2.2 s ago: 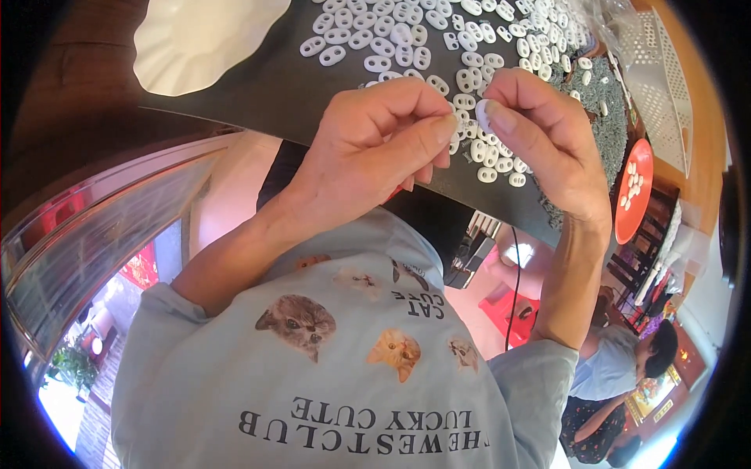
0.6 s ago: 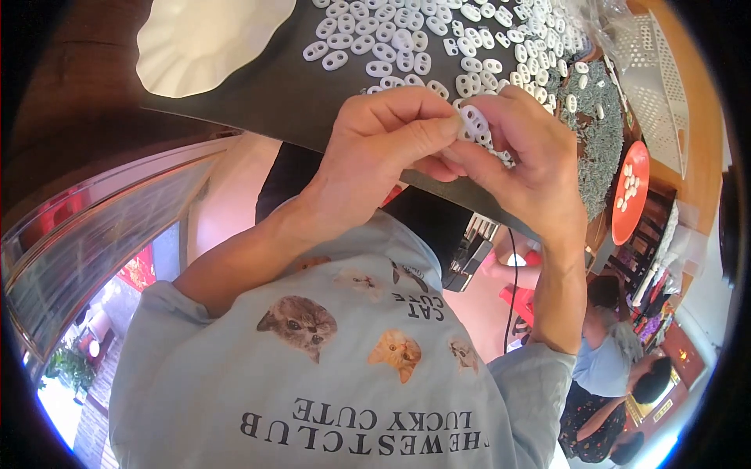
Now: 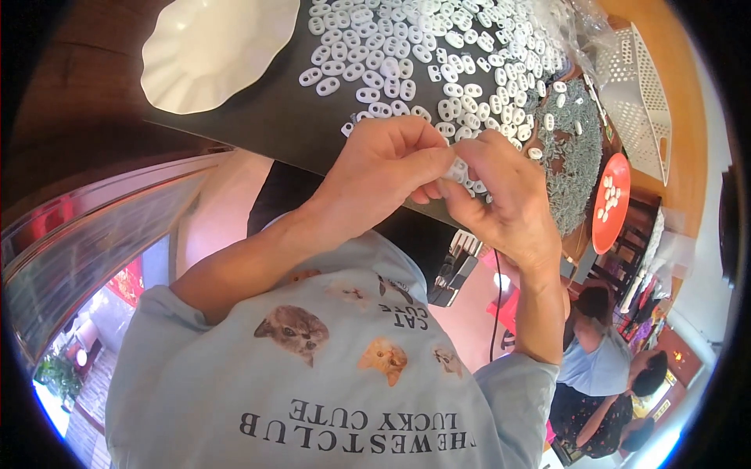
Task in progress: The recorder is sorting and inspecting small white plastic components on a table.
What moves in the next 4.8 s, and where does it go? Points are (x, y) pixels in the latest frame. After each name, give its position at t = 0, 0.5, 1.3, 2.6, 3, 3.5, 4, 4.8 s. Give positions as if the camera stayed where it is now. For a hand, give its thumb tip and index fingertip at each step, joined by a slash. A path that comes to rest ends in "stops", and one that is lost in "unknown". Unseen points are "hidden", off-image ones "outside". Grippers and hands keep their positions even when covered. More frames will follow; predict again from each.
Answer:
white oval two-hole plastic shell: (456, 170) (455, 172) (455, 175) (495, 182) (489, 183) hidden hidden hidden
small white plastic insert: (434, 74) (434, 74) (434, 74) (434, 74) (434, 74) (434, 74) (430, 75) (452, 135)
left hand: (452, 153)/(450, 167) (449, 154)/(452, 165) (451, 164)/(455, 176) (483, 192)/(487, 189) (474, 182)/(482, 182) (442, 172)/(437, 177) (429, 168)/(420, 174) (451, 144)/(459, 149)
right hand: (453, 187)/(459, 154) (448, 187)/(460, 155) (449, 187)/(459, 166) (507, 185)/(497, 185) (504, 189)/(495, 188) (626, 106)/(611, 103) (440, 84)/(450, 77) (468, 172)/(468, 140)

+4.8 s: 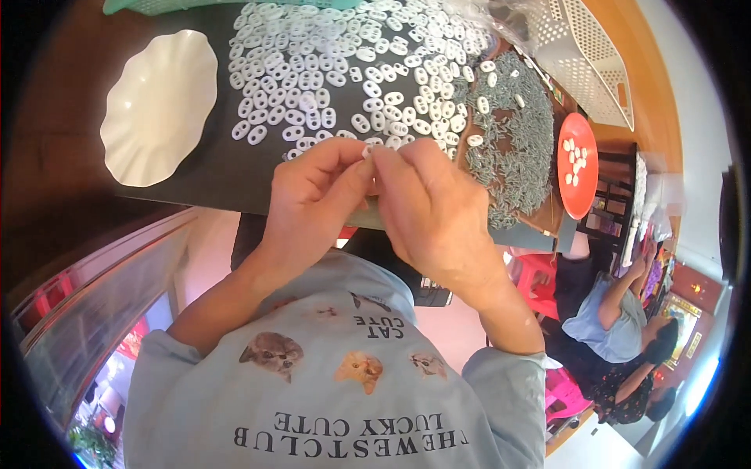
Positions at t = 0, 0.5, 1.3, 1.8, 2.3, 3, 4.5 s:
small white plastic insert: (368, 152) (389, 181) (379, 164) (372, 163) (370, 163) (368, 162) (381, 180)
small gray metal spring: hidden hidden hidden hidden hidden (417, 153) (401, 164)
left hand: (369, 162)/(380, 164) (385, 184)/(392, 196) (375, 172)/(385, 175) (368, 171)/(378, 173) unknown
right hand: (396, 182)/(383, 153) (512, 144)/(514, 138) (514, 147)/(517, 141) (516, 146)/(516, 137) (513, 141)/(515, 136) (425, 160)/(420, 155) (407, 164)/(404, 168)

